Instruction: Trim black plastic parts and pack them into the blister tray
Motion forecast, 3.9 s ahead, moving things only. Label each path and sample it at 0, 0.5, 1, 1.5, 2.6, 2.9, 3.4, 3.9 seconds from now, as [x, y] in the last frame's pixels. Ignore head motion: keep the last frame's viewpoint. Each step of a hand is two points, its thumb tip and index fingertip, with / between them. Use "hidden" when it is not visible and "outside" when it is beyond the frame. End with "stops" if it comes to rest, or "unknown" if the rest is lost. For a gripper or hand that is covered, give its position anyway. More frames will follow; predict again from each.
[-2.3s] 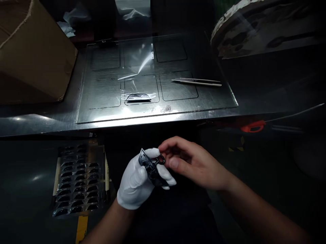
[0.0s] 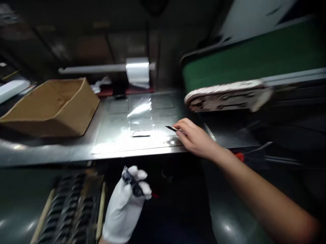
black plastic part: [132, 182] [135, 195] [137, 199] [136, 199] [139, 195] [140, 193] [143, 196] [117, 193]
metal utility knife: [176, 130] [144, 187] [146, 194] hidden [145, 181] [145, 177] [149, 173] hidden
left hand: [131, 185]/[134, 172] [131, 197]/[142, 179] [133, 199]/[147, 184] [131, 200]/[144, 186] [140, 195]/[147, 188] [142, 193]/[149, 190] [142, 192]/[150, 193] [116, 197]/[120, 184]
right hand: [174, 134]/[168, 130] [147, 189]/[141, 189] [152, 197]/[148, 198] [152, 204]/[144, 202] [148, 181]/[141, 173] [152, 177]/[145, 170] [138, 185]/[155, 189] unknown

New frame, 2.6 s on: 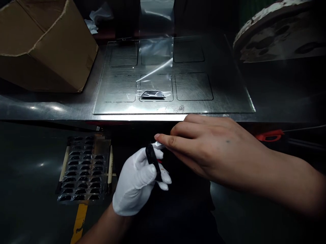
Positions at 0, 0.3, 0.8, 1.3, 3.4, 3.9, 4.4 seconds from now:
black plastic part: [153, 161] [154, 159] [156, 162] [128, 155] hidden hidden hidden
metal utility knife: [162, 146] [161, 143] [169, 138] hidden [234, 84] stops
orange air blow gun: [270, 136] [270, 136] hidden hidden [260, 137] [234, 151] [209, 165]
left hand: [156, 162]/[163, 155] [159, 160]/[165, 157] [156, 158]/[166, 160] [125, 160]/[130, 147] unknown
right hand: [168, 147]/[157, 137] [172, 143]/[160, 135] [155, 151]/[176, 158] unknown

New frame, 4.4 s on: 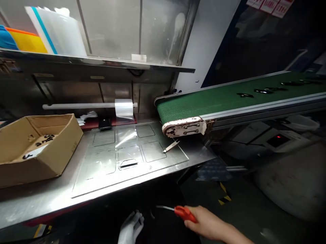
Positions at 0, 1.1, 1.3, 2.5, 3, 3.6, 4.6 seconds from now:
black plastic part: hidden [123, 207] [129, 172] [126, 158] stops
black plastic part: [128, 163] [128, 163] [128, 163] [128, 163] [128, 163] [129, 165] [95, 197]
metal utility knife: [172, 146] [172, 146] [172, 146] [136, 149] [150, 155] [165, 148] [168, 148]
orange air blow gun: [185, 213] [203, 171] stops
left hand: [138, 207]/[137, 208] [135, 198]/[131, 189] [133, 184]/[124, 170] [118, 157]/[119, 154] [117, 158]/[119, 154] [128, 161]/[131, 165] [93, 197]/[100, 192]
right hand: [190, 225]/[186, 225] [138, 200]/[137, 202] [137, 169]/[137, 170] [141, 151]/[135, 148] [154, 151]/[147, 151] [171, 153]/[167, 146] [118, 172]/[112, 167]

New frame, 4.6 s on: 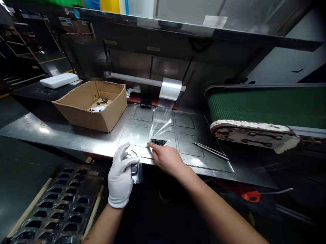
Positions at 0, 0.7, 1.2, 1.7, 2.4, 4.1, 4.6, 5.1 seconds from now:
black plastic part: [134, 163] [91, 219] [87, 193] hidden hidden hidden hidden hidden
black plastic part: hidden hidden hidden hidden hidden outside [210, 182] [167, 205]
small black plastic sprue: hidden hidden hidden hidden hidden hidden [225, 181] [176, 203]
left hand: [135, 162]/[140, 161] [88, 211]/[91, 212] [88, 185]/[88, 188] unknown
right hand: [155, 151]/[150, 144] [126, 214]/[128, 212] [138, 206]/[140, 208] [154, 203]/[151, 204] [165, 201]/[159, 201] outside [230, 182]/[229, 182] [175, 201]/[176, 207]

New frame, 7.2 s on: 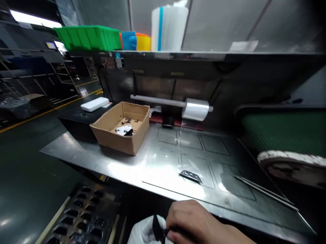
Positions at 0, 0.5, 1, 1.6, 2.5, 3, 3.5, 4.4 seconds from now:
black plastic part: [158, 229] outside outside outside outside outside outside outside
metal utility knife: [266, 192] [266, 192] [266, 205] outside outside outside outside outside
right hand: [172, 242]/[167, 238] [139, 126]/[140, 111] [265, 191]/[255, 186] outside outside outside outside outside

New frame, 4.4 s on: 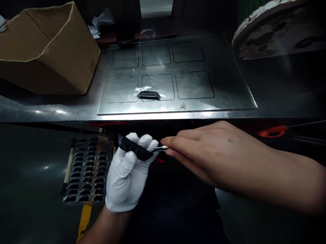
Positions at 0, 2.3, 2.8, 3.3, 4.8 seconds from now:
black plastic part: [135, 148] [178, 142] [162, 149] [160, 146] [147, 83]
metal utility knife: [163, 148] [229, 86] stops
orange air blow gun: [273, 131] hidden [206, 160] [218, 171] hidden
left hand: [133, 149]/[134, 136] [178, 137]/[177, 133] [161, 141]/[162, 142] [159, 142]/[160, 140] [125, 116]/[138, 109]

